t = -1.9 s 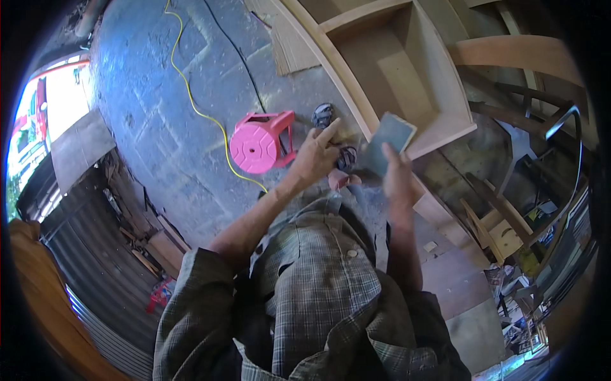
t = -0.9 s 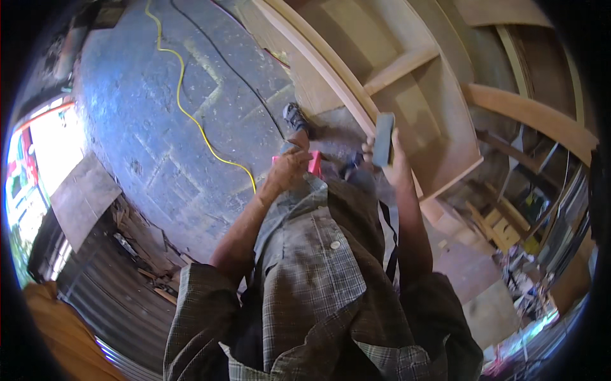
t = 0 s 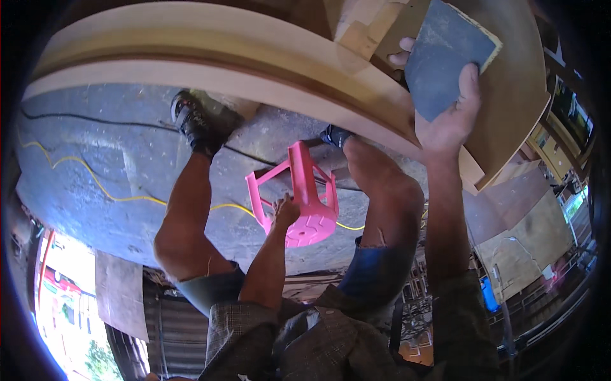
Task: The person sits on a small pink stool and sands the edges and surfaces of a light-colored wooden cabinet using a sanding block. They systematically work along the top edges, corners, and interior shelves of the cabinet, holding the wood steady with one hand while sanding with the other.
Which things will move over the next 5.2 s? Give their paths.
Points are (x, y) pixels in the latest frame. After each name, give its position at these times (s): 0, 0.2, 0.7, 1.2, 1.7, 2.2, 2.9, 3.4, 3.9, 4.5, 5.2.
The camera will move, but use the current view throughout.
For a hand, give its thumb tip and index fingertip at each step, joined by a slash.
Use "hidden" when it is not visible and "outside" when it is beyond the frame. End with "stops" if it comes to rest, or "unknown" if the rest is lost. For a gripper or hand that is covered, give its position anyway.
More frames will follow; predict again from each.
blue-gray sanding block: (449, 57) (455, 63) (450, 61) (452, 57) (397, 18) (440, 48) (387, 15) (377, 32) (369, 43) (419, 13) (374, 24)
small pink plastic stool: (298, 200) (297, 199) (278, 183) (277, 166) stops
left hand: (297, 201)/(290, 192) (294, 205)/(291, 201) (260, 160)/(246, 163) (281, 8)/(252, 5) outside outside (292, 4)/(265, 8) (287, 12)/(268, 9) (282, 10)/(265, 7) outside outside
right hand: (474, 64)/(429, 30) (484, 74)/(433, 29) (446, 70)/(416, 45) (457, 64)/(426, 36) (425, 45)/outside (438, 81)/(445, 40) (396, 48)/(371, 17) (405, 56)/(372, 24) (390, 61)/(362, 38) (405, 45)/(391, 19) (388, 46)/(362, 22)

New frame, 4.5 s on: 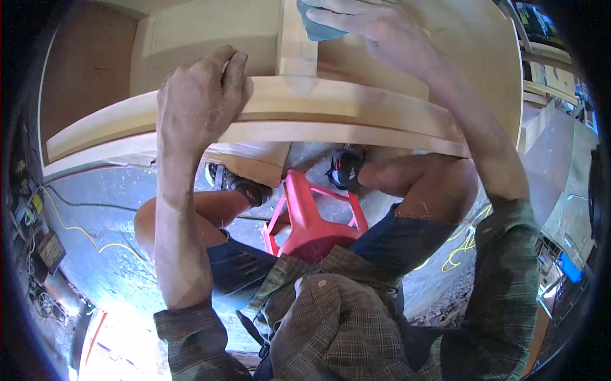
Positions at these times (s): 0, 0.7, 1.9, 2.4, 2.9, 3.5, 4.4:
blue-gray sanding block: (323, 19) (300, 50) (321, 80) (318, 62) (343, 67) (282, 55) (360, 68)
left hand: (242, 61)/(232, 62) (231, 63)/(230, 40) (232, 66)/(234, 31) (235, 74)/(229, 32) (227, 66)/(207, 13) (185, 65)/(177, 42) (183, 66)/(180, 49)
right hand: (333, 51)/(308, 38) (323, 61)/(290, 54) (335, 81)/(310, 41) (299, 85)/(324, 37) (311, 81)/(329, 32) (272, 79)/(295, 33) (333, 90)/(357, 45)

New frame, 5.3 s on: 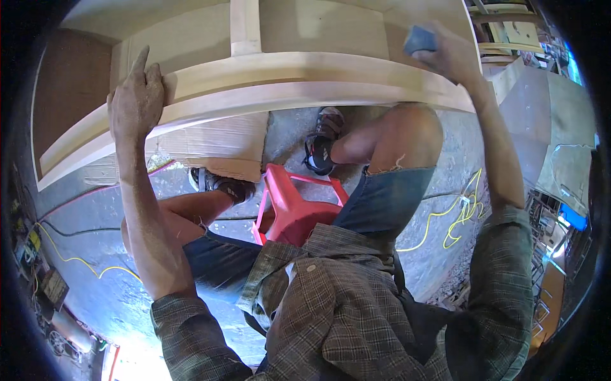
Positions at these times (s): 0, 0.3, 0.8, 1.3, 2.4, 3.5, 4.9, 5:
blue-gray sanding block: (422, 41) (342, 50) (282, 52) (349, 48) (315, 47) (308, 28) (485, 90) (413, 65)
left hand: (154, 68)/(147, 50) (152, 66)/(145, 53) (150, 64)/(144, 53) (149, 67)/(144, 58) (147, 70)/(142, 66) (151, 70)/(149, 69) (149, 69)/(142, 66) (141, 73)/(135, 71)
right hand: (415, 51)/(423, 25) (326, 67)/(331, 33) (275, 66)/(280, 34) (325, 57)/(339, 33) (303, 57)/(313, 35) (293, 30)/(313, 9) (481, 85)/(485, 78) (416, 69)/(409, 60)

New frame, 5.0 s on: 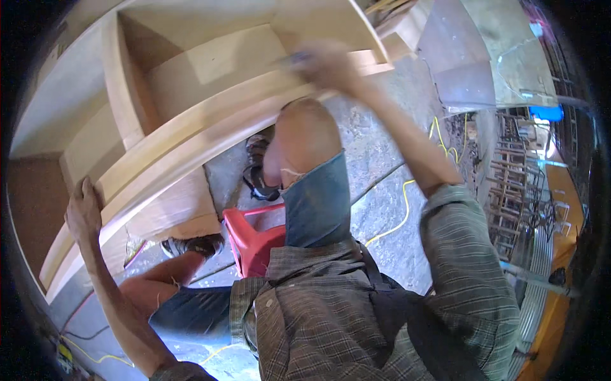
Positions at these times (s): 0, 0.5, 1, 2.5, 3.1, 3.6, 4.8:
blue-gray sanding block: (301, 61) (422, 89) (398, 87) (398, 73) (400, 84) (402, 74) (412, 104)
left hand: (85, 180)/(82, 179) (83, 182)/(81, 181) (351, 87)/(352, 59) (344, 89)/(355, 64) stops
right hand: (305, 63)/(295, 58) (422, 73)/(426, 70) (393, 69)/(400, 72) (388, 55)/(395, 51) (392, 66)/(399, 69) (390, 57)/(395, 57) (396, 90)/(404, 85)

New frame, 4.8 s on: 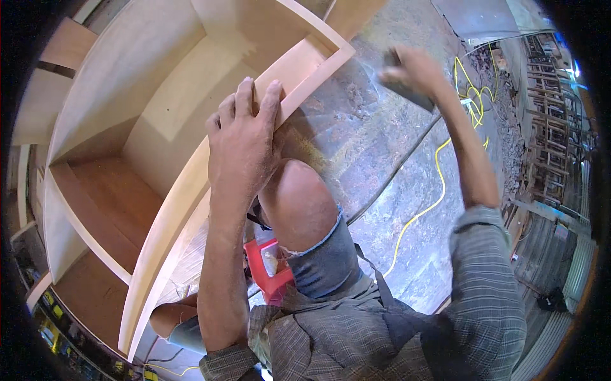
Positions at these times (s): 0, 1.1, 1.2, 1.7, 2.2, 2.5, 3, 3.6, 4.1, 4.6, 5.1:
blue-gray sanding block: (405, 82) (327, 73) (293, 109) (319, 79) (337, 64) (337, 81) (346, 67) (343, 79) (336, 72) (337, 62) (260, 127)
left hand: (278, 124)/(274, 85) (143, 236)/(141, 223) (140, 239)/(140, 227) (139, 237)/(135, 226) (141, 241)/(140, 232) (141, 240)/(142, 233) (140, 241)/(139, 230) (141, 241)/(138, 230) (141, 240)/(133, 226) (141, 238)/(128, 223) (139, 237)/(126, 222)
right hand: (374, 70)/(386, 55) (325, 85)/(301, 70) (304, 106)/(280, 96) (324, 84)/(302, 69) (344, 69)/(326, 50) (346, 75)/(332, 58) (365, 74)/(349, 47) (347, 72)/(335, 52) (344, 73)/(329, 53) (336, 78)/(325, 57) (281, 120)/(263, 97)

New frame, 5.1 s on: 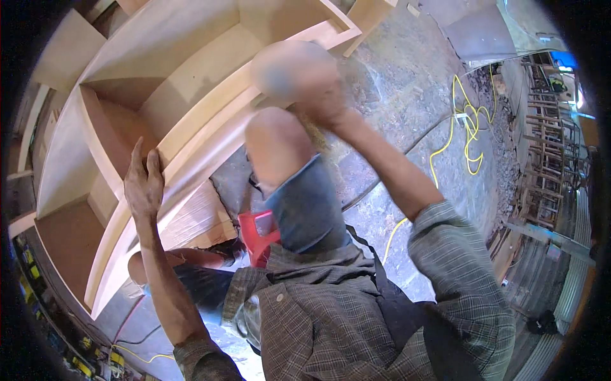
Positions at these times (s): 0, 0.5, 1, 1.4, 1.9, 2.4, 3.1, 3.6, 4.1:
blue-gray sanding block: (282, 76) (194, 159) (154, 237) (201, 151) (229, 118) (177, 177) (149, 226) (194, 170) (211, 139)
left hand: (149, 151)/(139, 141) (90, 224)/(82, 217) (98, 220)/(98, 214) (95, 234)/(90, 226) (91, 243)/(89, 241) (91, 244)/(90, 240) (94, 248)/(93, 246) (93, 250)/(91, 245) (103, 207)/(97, 196)
right hand: (299, 73)/(288, 54) (202, 174)/(182, 154) (166, 224)/(151, 212) (200, 162)/(174, 150) (229, 134)/(202, 115) (195, 181)/(160, 177) (154, 226)/(134, 226) (206, 169)/(177, 161) (232, 137)/(217, 123)

